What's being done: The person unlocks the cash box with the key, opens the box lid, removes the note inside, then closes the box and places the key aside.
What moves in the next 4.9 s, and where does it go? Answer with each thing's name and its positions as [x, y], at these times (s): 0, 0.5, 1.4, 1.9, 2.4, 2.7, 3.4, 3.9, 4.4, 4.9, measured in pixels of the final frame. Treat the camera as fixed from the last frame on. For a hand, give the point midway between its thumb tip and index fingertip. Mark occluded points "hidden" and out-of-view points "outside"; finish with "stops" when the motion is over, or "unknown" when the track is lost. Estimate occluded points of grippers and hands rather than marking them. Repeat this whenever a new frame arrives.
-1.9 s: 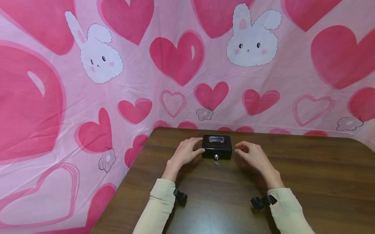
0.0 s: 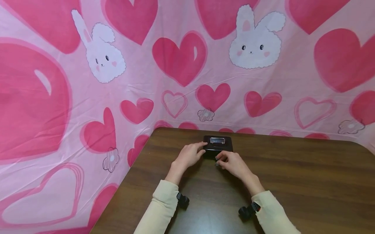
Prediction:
right hand: [217, 163] [218, 162] [220, 164] [222, 160] [230, 154] [234, 152] [234, 156] stops

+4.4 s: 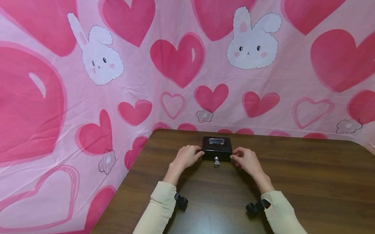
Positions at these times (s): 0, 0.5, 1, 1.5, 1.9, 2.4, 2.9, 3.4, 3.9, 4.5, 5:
left hand: [203, 152] [203, 152] [203, 151] [203, 148] [204, 145] [205, 138] [205, 136] [205, 136] [203, 143] [202, 149] [203, 152]
right hand: [233, 157] [233, 156] [233, 154] [233, 150] [233, 148] [235, 139] [235, 137] [233, 137] [230, 145] [228, 152] [227, 154]

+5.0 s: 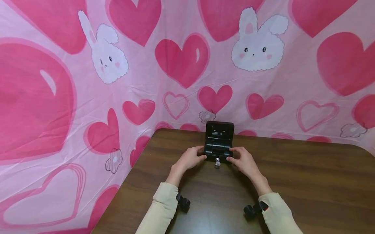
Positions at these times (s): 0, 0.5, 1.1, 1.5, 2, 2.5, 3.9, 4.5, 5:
black coin tray: [218, 150] [218, 150] [218, 149] [220, 146] [226, 143] [233, 141] [247, 144] [252, 145] [249, 147]
right hand: [230, 155] [230, 156] [230, 156] [231, 154] [237, 151] [245, 148] [261, 151] [266, 151] [261, 152]

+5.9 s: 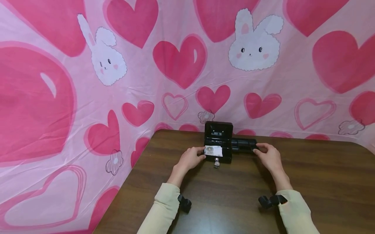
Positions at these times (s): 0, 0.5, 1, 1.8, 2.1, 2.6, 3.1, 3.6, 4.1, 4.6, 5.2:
folded white and brown banknote: [213, 151] [213, 151] [213, 151] [213, 151] [213, 150] [212, 150] [211, 149] [213, 147] [220, 146] [228, 146] [236, 148]
right hand: [257, 148] [244, 147] [237, 148] [224, 151] [222, 151] [220, 152] [217, 151] [221, 148] [228, 146] [237, 147] [245, 148]

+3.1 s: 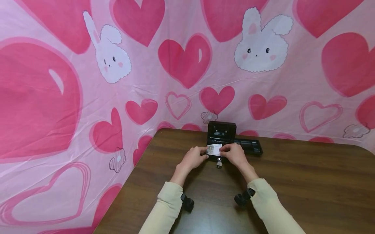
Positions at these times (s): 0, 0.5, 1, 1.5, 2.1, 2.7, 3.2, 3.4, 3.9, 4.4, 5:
folded white and brown banknote: [214, 150] [216, 148] [224, 147] [232, 149] [241, 152] [246, 158] [247, 161] [248, 162] [250, 165] [252, 166] [245, 172]
right hand: [220, 152] [224, 149] [232, 148] [241, 148] [249, 150] [255, 153] [253, 158] [253, 160] [255, 162] [254, 157] [244, 152]

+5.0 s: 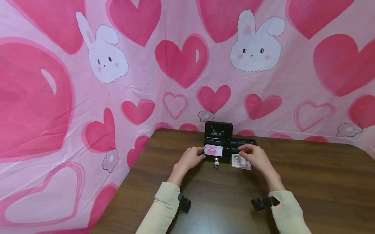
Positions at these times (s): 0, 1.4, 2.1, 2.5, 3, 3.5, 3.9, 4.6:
folded pink banknote: [213, 150] [213, 150] [212, 151] [212, 151] [210, 151] [211, 150] [212, 146] [219, 145]
right hand: [240, 152] [224, 151] [221, 152] [220, 154] [217, 153] [217, 150] [220, 145] [229, 144]

